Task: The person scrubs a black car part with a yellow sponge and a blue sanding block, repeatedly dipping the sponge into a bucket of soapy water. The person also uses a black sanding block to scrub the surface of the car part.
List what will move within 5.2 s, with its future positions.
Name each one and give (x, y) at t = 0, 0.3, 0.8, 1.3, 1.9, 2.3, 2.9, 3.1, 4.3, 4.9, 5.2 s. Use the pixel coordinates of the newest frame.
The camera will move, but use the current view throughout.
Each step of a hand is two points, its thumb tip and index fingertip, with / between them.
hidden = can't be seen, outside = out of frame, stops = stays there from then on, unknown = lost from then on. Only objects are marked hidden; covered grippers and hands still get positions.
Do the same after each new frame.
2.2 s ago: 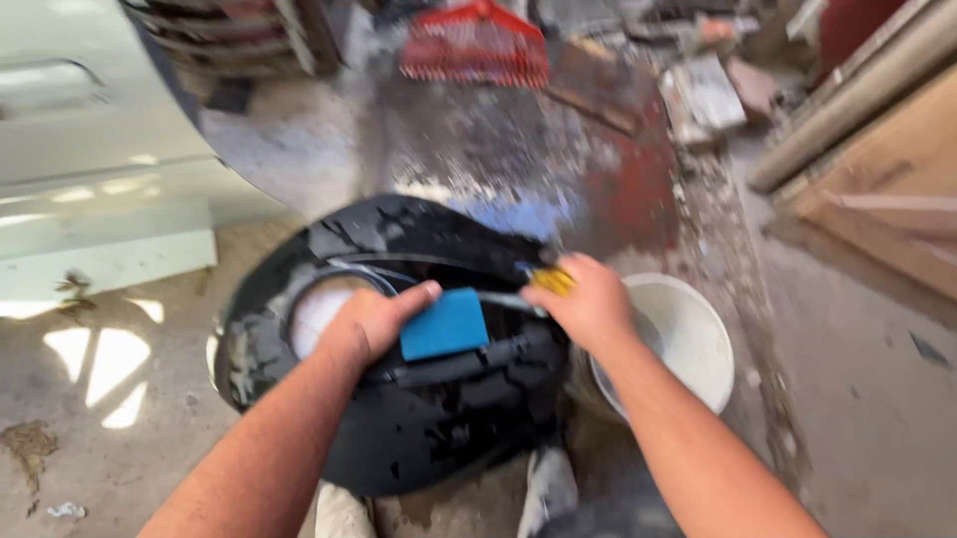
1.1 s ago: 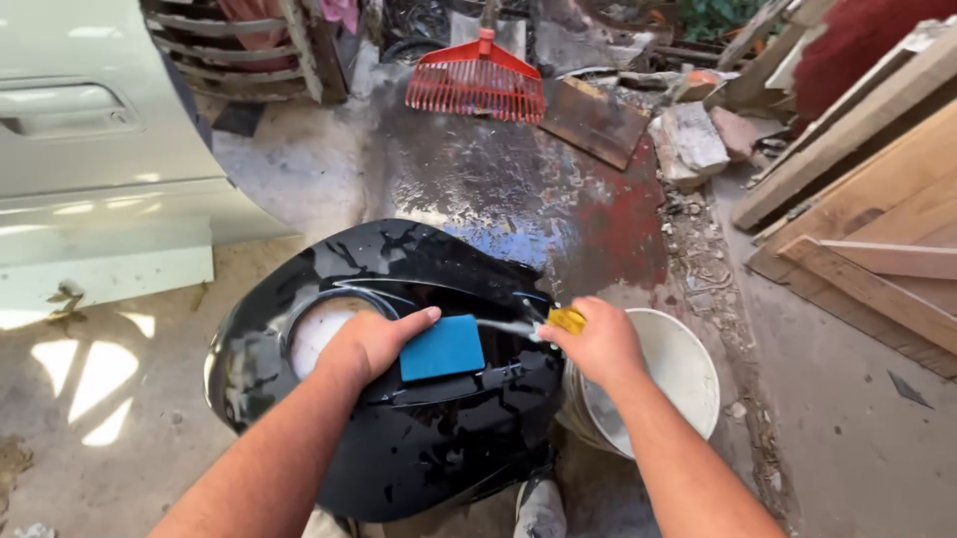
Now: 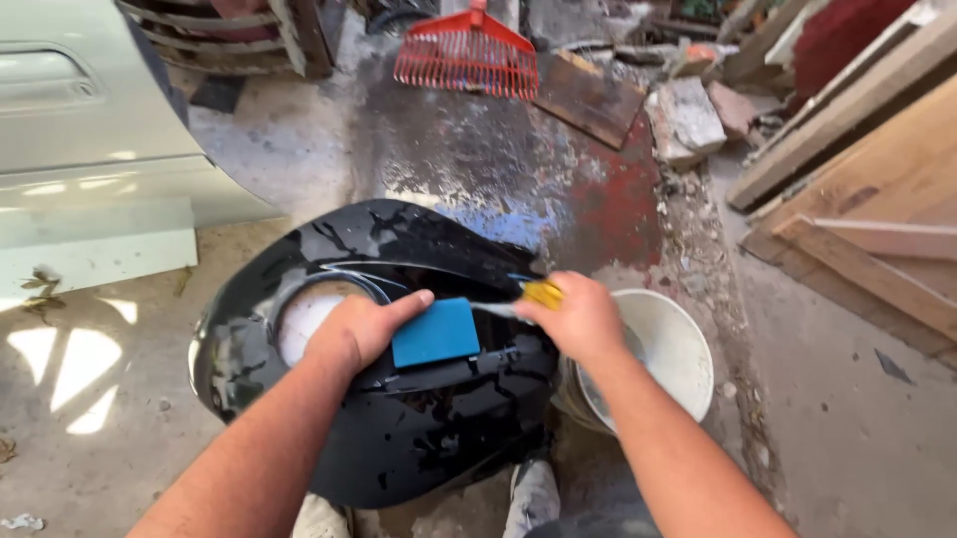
glossy black tank cover: (381, 356) (380, 354) (380, 355) (385, 357) (388, 354) (389, 357) (389, 351) (388, 353) (454, 352) (419, 350) (427, 356)
blue sanding block: (435, 333) (434, 330) (436, 330) (433, 332) (430, 332) (432, 333) (433, 330) (432, 331) (514, 345) (481, 342) (435, 336)
yellow-backed black sandpaper: (541, 294) (543, 289) (543, 293) (608, 299) (587, 375) (600, 305) (524, 338) (602, 308) (631, 394) stops
left hand: (437, 302)/(383, 328) (435, 299)/(383, 327) (438, 300)/(385, 324) (438, 301)/(384, 327) (438, 301)/(381, 331) (440, 299)/(384, 327) (439, 300)/(383, 328) (439, 299)/(384, 327) (511, 355)/(467, 366) (476, 352)/(432, 367) (430, 343)/(399, 353)
right hand: (514, 314)/(549, 304) (515, 312)/(554, 302) (514, 311)/(551, 300) (581, 317)/(609, 313) (573, 390)/(572, 380) (578, 326)/(557, 287) (515, 349)/(486, 301) (585, 322)/(583, 258) (624, 399)/(633, 381) stops

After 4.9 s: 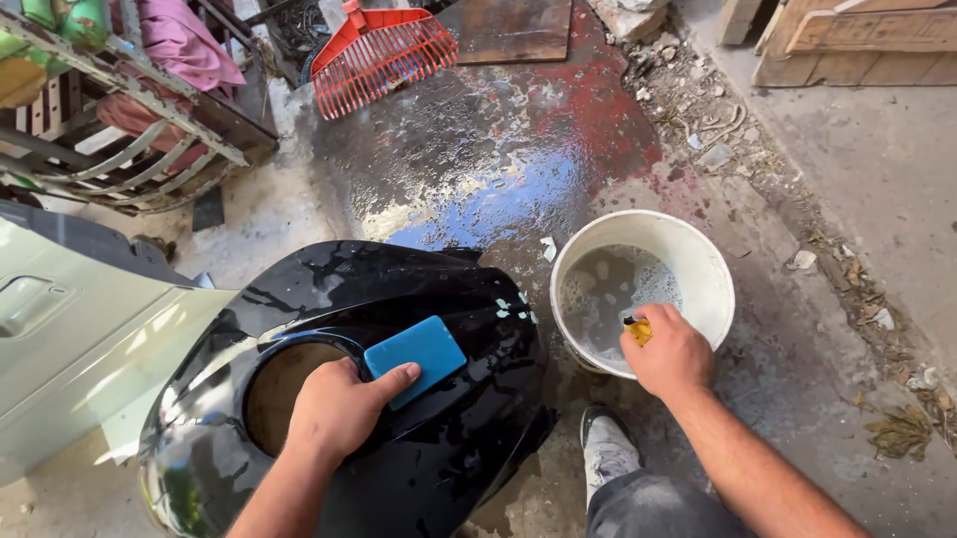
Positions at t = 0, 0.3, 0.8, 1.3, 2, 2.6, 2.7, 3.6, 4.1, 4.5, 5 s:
glossy black tank cover: (347, 396) (384, 388) stops
blue sanding block: (416, 360) (387, 365) (387, 365) (389, 363) (514, 302) (542, 304) (541, 321) (547, 314) (529, 325) (549, 316) (545, 317)
yellow-backed black sandpaper: (639, 330) (639, 326) (644, 311) (618, 276) (535, 295) (536, 289) (528, 303) (541, 304) (534, 310) (553, 310) (550, 312)
left hand: (405, 374)/(378, 402) (375, 378)/(362, 393) (340, 341)/(334, 384) (379, 397)/(351, 357) (512, 339)/(475, 318) (534, 337)/(470, 306) (521, 342)/(475, 283) (535, 366)/(519, 336) (522, 354)/(489, 321) (528, 383)/(530, 339) (537, 392)/(507, 367)
right hand: (633, 337)/(641, 318) (631, 334)/(644, 314) (644, 315)/(657, 299) (647, 276)/(635, 253) (573, 286)/(532, 270) (578, 299)/(548, 276) (566, 318)/(540, 298) (565, 296)/(530, 304) (553, 316)/(532, 306) (560, 301)/(535, 305) (565, 302)/(542, 292)

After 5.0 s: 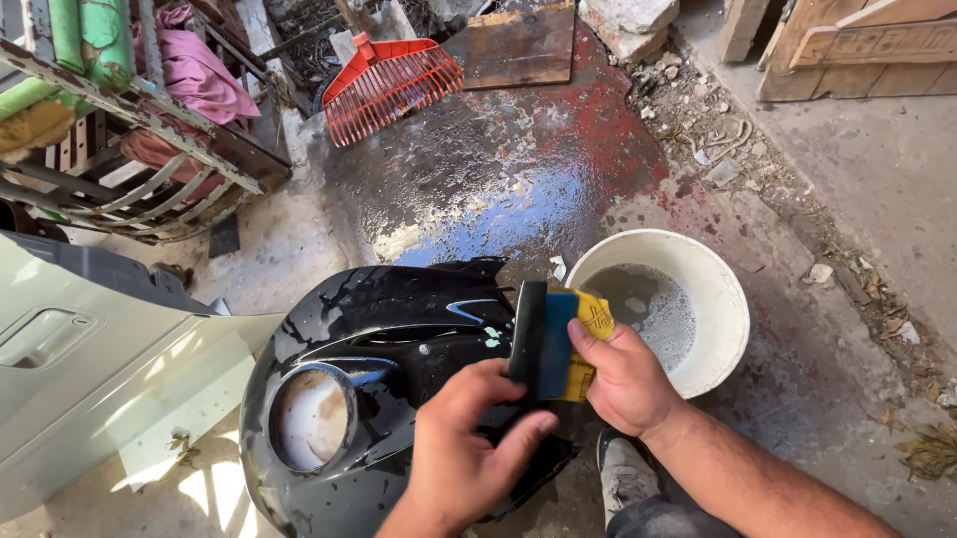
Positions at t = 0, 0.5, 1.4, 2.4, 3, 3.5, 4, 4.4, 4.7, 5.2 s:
glossy black tank cover: (401, 407) (401, 407) (382, 409) (370, 411) (372, 408) (364, 412) stops
blue sanding block: (555, 344) hidden hidden (526, 348) hidden hidden hidden hidden hidden hidden
yellow-backed black sandpaper: (559, 341) (561, 338) (647, 318) (524, 362) (543, 345) (542, 353) (629, 294) (651, 308) (555, 351) (530, 347)
left hand: (548, 424)/(517, 398) (558, 415)/(552, 360) (404, 364)/(383, 394) (390, 360)/(381, 372) stops
right hand: (574, 329)/(550, 319) (544, 379)/(532, 303) (614, 301)/(634, 301) (531, 344)/(535, 320) (545, 325)/(551, 326) (521, 354)/(554, 343) (626, 311)/(641, 295) (621, 286)/(647, 283) (543, 326)/(573, 314) (526, 363)/(535, 319)

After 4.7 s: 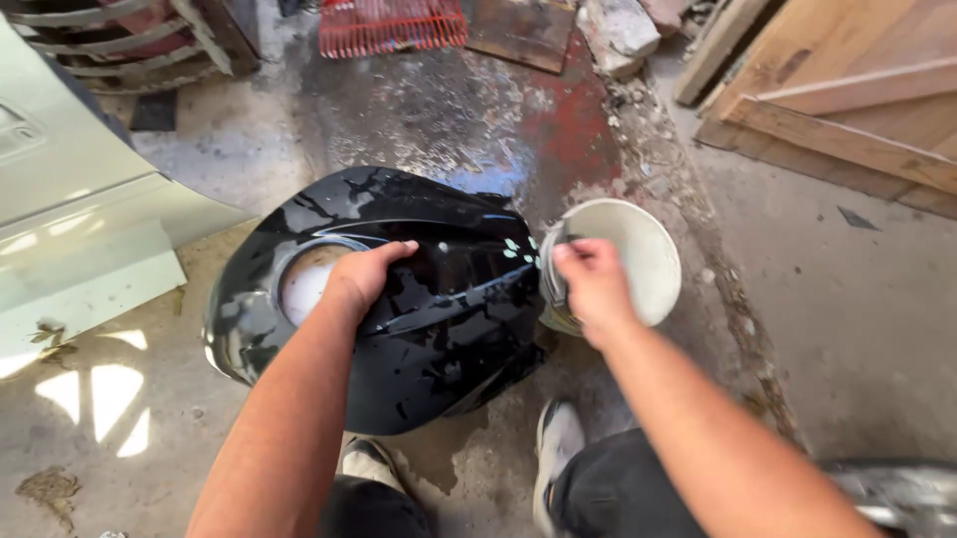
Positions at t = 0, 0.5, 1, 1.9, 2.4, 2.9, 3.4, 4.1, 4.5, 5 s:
yellow-backed black sandpaper: (558, 269) (534, 265) (533, 261) (532, 263) (531, 269) (527, 276) (526, 280) (532, 255) (525, 288) (528, 285)
left hand: (425, 251)/(392, 267) (427, 245)/(390, 268) (426, 245)/(387, 267) (425, 245)/(387, 269) (427, 246)/(387, 269) (424, 246)/(385, 270) (404, 244)/(394, 270) (425, 247)/(385, 268) (403, 244)/(393, 271) (423, 244)/(384, 267)
right hand: (559, 244)/(574, 244) (530, 277)/(541, 244) (533, 274)/(548, 248) (514, 264)/(545, 246) (508, 274)/(545, 255) (497, 293)/(544, 262) (493, 308)/(542, 270) (506, 266)/(544, 238) (487, 315)/(543, 281) (490, 305)/(544, 272)

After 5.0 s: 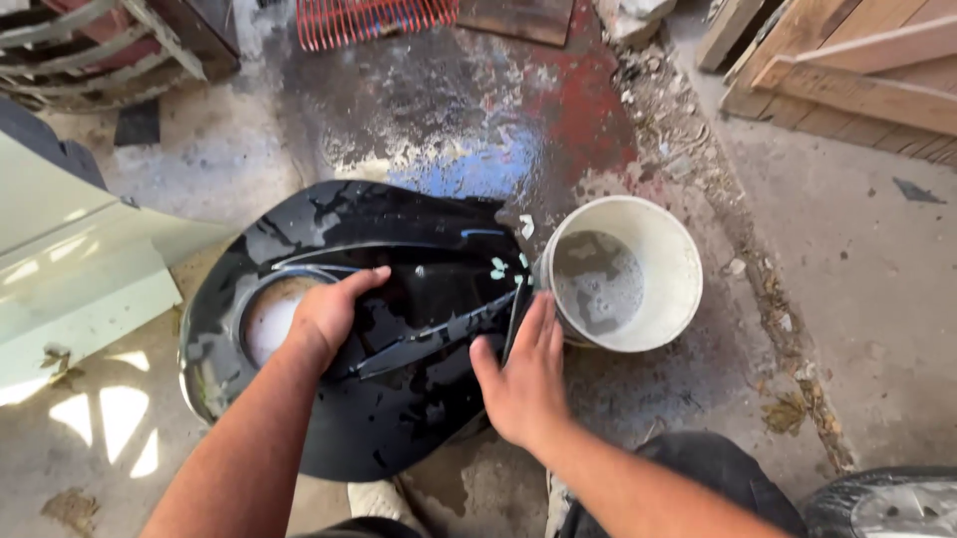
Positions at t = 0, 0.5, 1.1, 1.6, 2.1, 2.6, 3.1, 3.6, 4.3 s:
yellow-backed black sandpaper: (517, 317) (518, 289) (515, 291) (528, 277) (545, 290) (535, 281) (537, 272) (545, 283) (534, 263)
right hand: (473, 344)/(538, 299) (475, 323)/(534, 273) (504, 312)/(527, 274) (520, 299)/(539, 274) (553, 258)/(543, 255) (531, 283)/(537, 272) (538, 274)/(534, 272) (545, 253)/(559, 251) (529, 262)/(531, 266)

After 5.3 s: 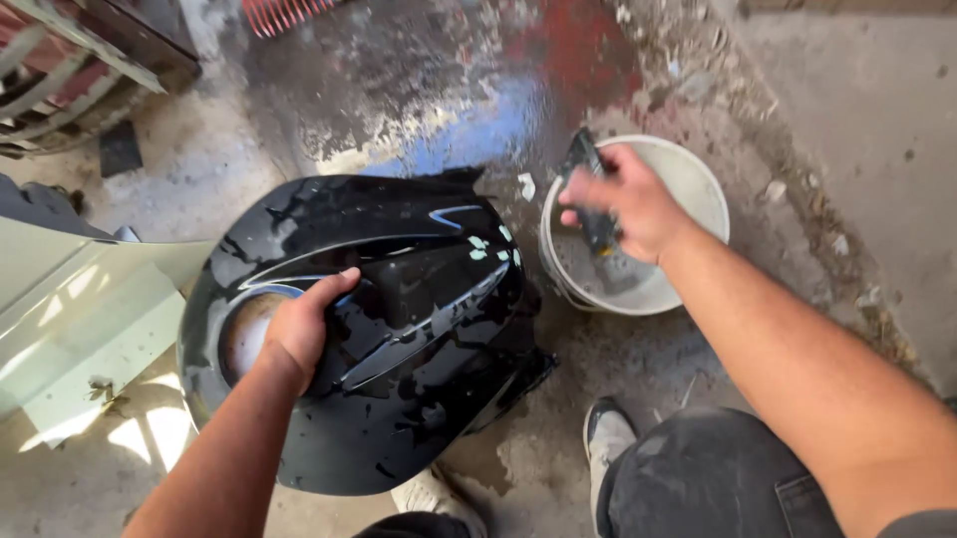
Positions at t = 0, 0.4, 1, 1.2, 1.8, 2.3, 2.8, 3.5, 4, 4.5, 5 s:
yellow-backed black sandpaper: (592, 194) (532, 220) (533, 232) (533, 230) (549, 254) (589, 227) (625, 210) (605, 273) (647, 226) (645, 231) (547, 258)
left hand: (384, 271)/(356, 300) (380, 269)/(357, 303) (353, 273)/(349, 307) (353, 274)/(350, 310) (358, 274)/(350, 312) (353, 272)/(348, 309) (357, 273)/(350, 309) (358, 277)/(350, 309) (357, 274)/(345, 309) (362, 273)/(347, 307) (378, 272)/(352, 300)
right hand: (568, 175)/(586, 160) (515, 262)/(525, 200) (518, 259)/(525, 215) (517, 253)/(525, 213) (542, 267)/(529, 234) (606, 206)/(580, 184) (656, 190)/(621, 173) (576, 270)/(587, 254) (660, 192)/(630, 202) (664, 198)/(627, 203) (539, 227)/(557, 233)

